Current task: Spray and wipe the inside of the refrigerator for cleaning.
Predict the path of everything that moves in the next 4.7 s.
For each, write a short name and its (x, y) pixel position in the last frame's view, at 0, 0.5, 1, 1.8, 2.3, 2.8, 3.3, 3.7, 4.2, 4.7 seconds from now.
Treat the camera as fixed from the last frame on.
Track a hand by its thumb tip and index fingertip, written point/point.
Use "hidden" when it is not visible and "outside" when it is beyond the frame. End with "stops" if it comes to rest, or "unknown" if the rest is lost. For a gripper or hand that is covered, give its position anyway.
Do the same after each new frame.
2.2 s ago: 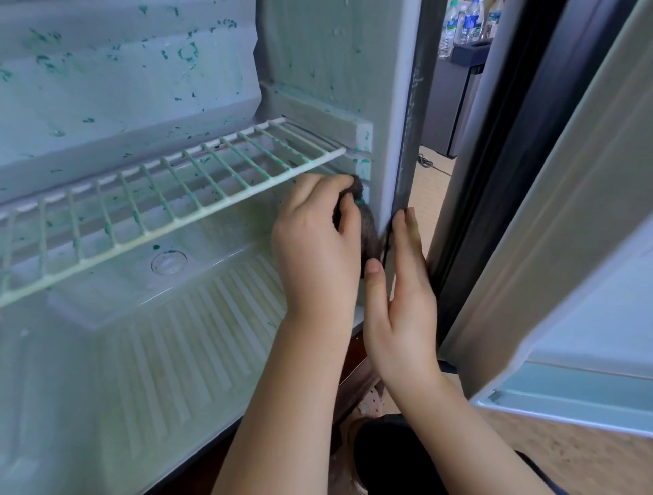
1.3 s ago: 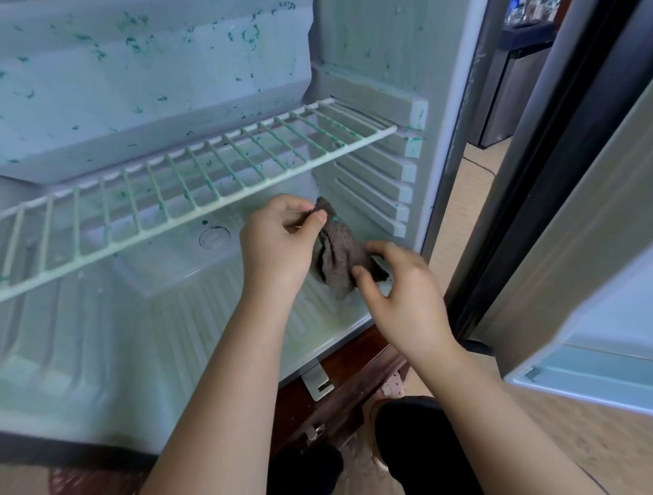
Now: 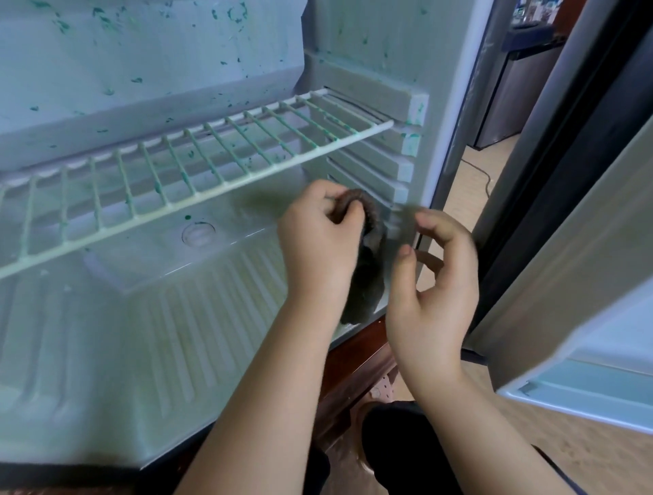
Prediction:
dark gray cleaning cloth: (365, 260) (394, 257) (419, 215) (350, 280) (371, 230) (363, 272) (301, 225) (292, 205) (287, 211) (364, 300)
left hand: (355, 201)/(357, 196) (395, 222)/(402, 216) (407, 176)/(407, 167) (336, 235)/(334, 237) (300, 288)/(303, 282) (152, 268)/(102, 190) (139, 256)/(120, 198) (138, 243)/(130, 200) (138, 244)/(132, 202) (143, 257)/(125, 198)
right hand: (412, 250)/(419, 215) (418, 249)/(450, 197) (429, 251)/(464, 199) (368, 288)/(375, 283) (382, 263)/(372, 241) (404, 267)/(389, 227) (312, 220)/(303, 192) (301, 216)/(302, 191) (304, 220)/(308, 204) (387, 294)/(392, 284)

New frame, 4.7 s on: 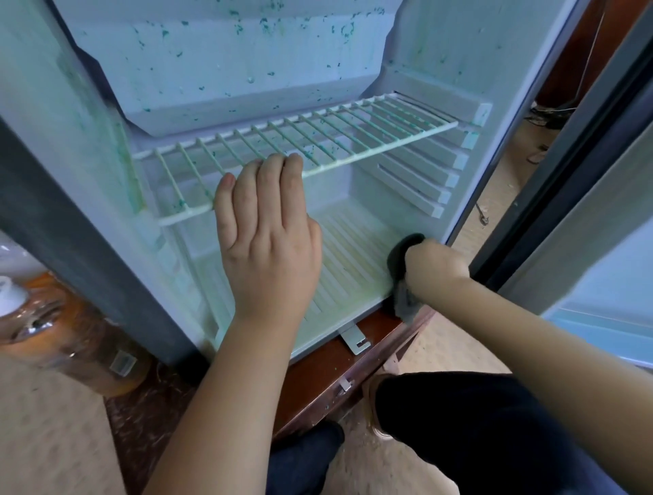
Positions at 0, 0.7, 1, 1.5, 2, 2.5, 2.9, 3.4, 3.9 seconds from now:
dark gray cleaning cloth: (403, 270) (323, 213) (341, 209) (386, 275) (423, 323) (371, 266) (345, 245) (357, 269) (362, 299)
left hand: (281, 208)/(285, 160) (279, 200)/(288, 160) (277, 201)/(286, 161) (277, 209)/(282, 159) (291, 251)/(294, 197) (177, 304)/(68, 258) (160, 280)/(70, 248) (161, 277)/(78, 248) (141, 281)/(76, 249)
right hand: (425, 264)/(426, 258) (323, 220)/(317, 206) (349, 200)/(345, 194) (378, 230)/(378, 220) (419, 293)/(415, 287) (372, 266)/(373, 238) (348, 244)/(328, 236) (368, 274)/(340, 260) (359, 294)/(344, 281)

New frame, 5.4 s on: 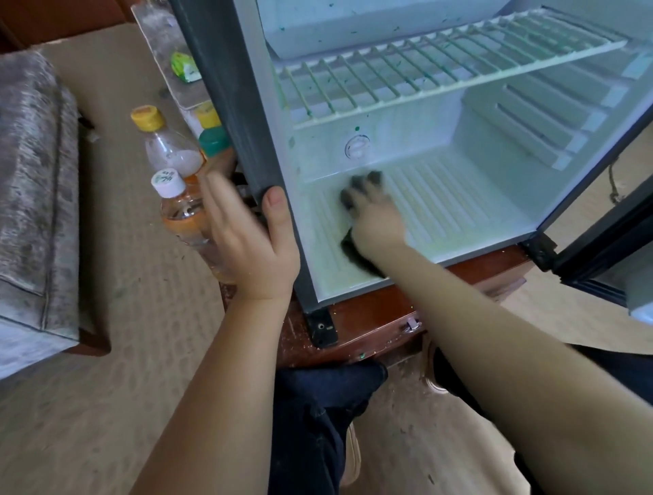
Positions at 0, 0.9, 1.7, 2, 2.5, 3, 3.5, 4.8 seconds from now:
dark gray cleaning cloth: (358, 223) (415, 241) (450, 179) (453, 184) (424, 187) (463, 193) (425, 210) (376, 114)
left hand: (262, 170)/(242, 155) (426, 146)/(432, 82) (404, 127)/(437, 76) (406, 131)/(438, 79) (393, 152)/(423, 99) (298, 165)/(190, 127) (271, 150)/(188, 113) (273, 138)/(205, 121)
right hand: (357, 210)/(348, 187) (420, 255)/(399, 238) (451, 192)/(452, 174) (445, 195)/(454, 179) (427, 200)/(433, 181) (456, 192)/(488, 180) (428, 219)/(422, 187) (369, 130)/(369, 113)

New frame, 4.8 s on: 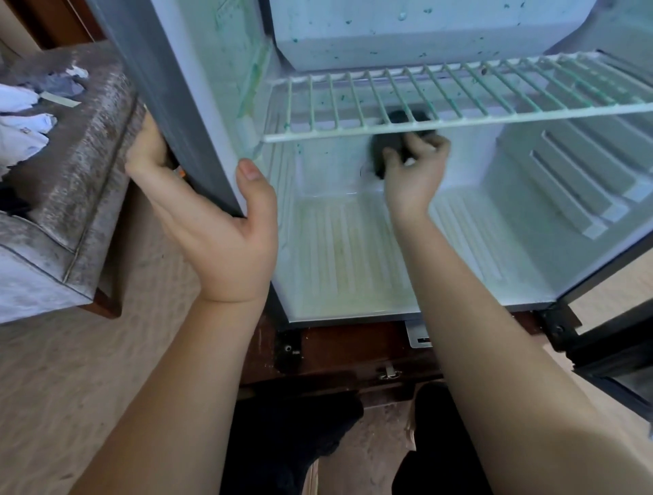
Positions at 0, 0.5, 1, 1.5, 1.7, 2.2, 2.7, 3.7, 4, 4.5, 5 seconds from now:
dark gray cleaning cloth: (396, 141) (441, 158) (339, 187) (348, 176) (331, 196) (443, 181) (384, 176) (311, 166) (315, 138) (310, 195) (310, 196)
left hand: (231, 147)/(166, 118) (233, 140)/(165, 117) (231, 145)/(165, 120) (239, 146)/(167, 119) (240, 147)/(170, 124) (235, 147)/(166, 122) (238, 147)/(167, 121) (239, 157)/(179, 132) stops
right hand: (386, 156)/(390, 138) (444, 170)/(451, 157) (354, 187)/(348, 174) (358, 177)/(350, 165) (346, 204)/(335, 189) (444, 186)/(475, 162) (401, 182)/(405, 154) (315, 176)/(314, 161) (326, 134)/(327, 133) (322, 198)/(307, 183) (308, 199)/(304, 185)

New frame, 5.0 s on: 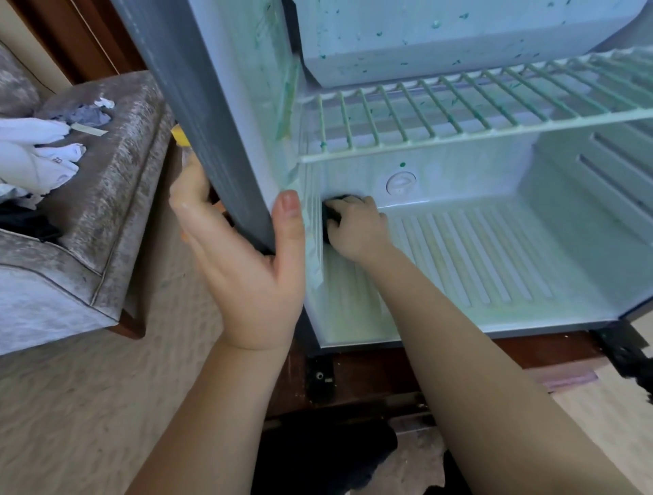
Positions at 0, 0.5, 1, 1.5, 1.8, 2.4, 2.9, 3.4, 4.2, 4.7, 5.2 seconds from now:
dark gray cleaning cloth: (336, 212) (365, 344) (347, 218) (345, 314) (491, 207) (340, 226) (360, 310) (347, 214) (339, 213) (329, 239) (359, 236)
left hand: (281, 182)/(213, 155) (284, 191)/(216, 151) (291, 195)/(221, 154) (282, 190)/(213, 152) (290, 190)/(218, 151) (285, 191)/(213, 153) (253, 232)/(244, 214) (253, 232)/(251, 217) (257, 232)/(256, 226) (258, 231)/(261, 228) (255, 226)/(257, 225)
right hand: (334, 216)/(328, 201) (352, 324)/(341, 311) (353, 234)/(343, 209) (375, 353)/(369, 332) (499, 222)/(506, 195) (336, 246)/(327, 228) (366, 303)/(354, 291) (336, 230)/(332, 217) (332, 243)/(343, 200) (334, 251)/(330, 228) (367, 252)/(361, 226)

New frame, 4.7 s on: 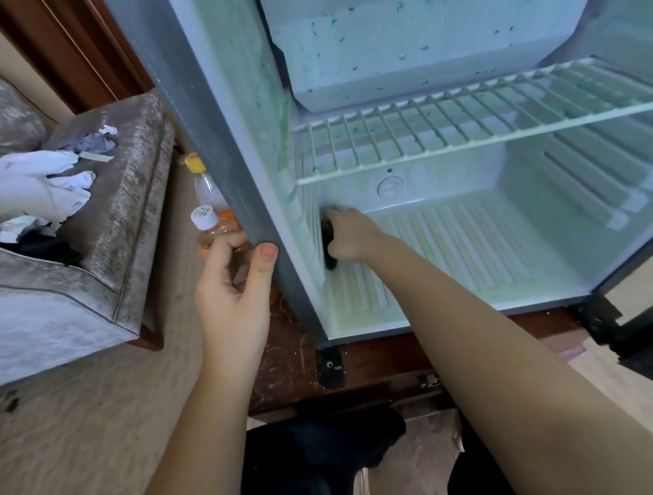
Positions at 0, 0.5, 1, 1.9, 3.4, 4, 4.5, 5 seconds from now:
dark gray cleaning cloth: (329, 243) (356, 238) (343, 341) (385, 352) (496, 249) (350, 215) (328, 220) (332, 187)
left hand: (268, 243)/(269, 240) (266, 239)/(266, 238) (267, 244)/(270, 245) (274, 281)/(266, 272) (329, 215)/(327, 179) (263, 222)/(252, 203) (266, 213)/(259, 225) (265, 220)/(256, 215)
right hand: (334, 253)/(329, 233) (364, 252)/(357, 229) (351, 357)/(344, 345) (410, 363)/(386, 361) (517, 260)/(496, 233) (352, 200)/(360, 190) (336, 225)/(330, 212) (349, 182)/(339, 181)

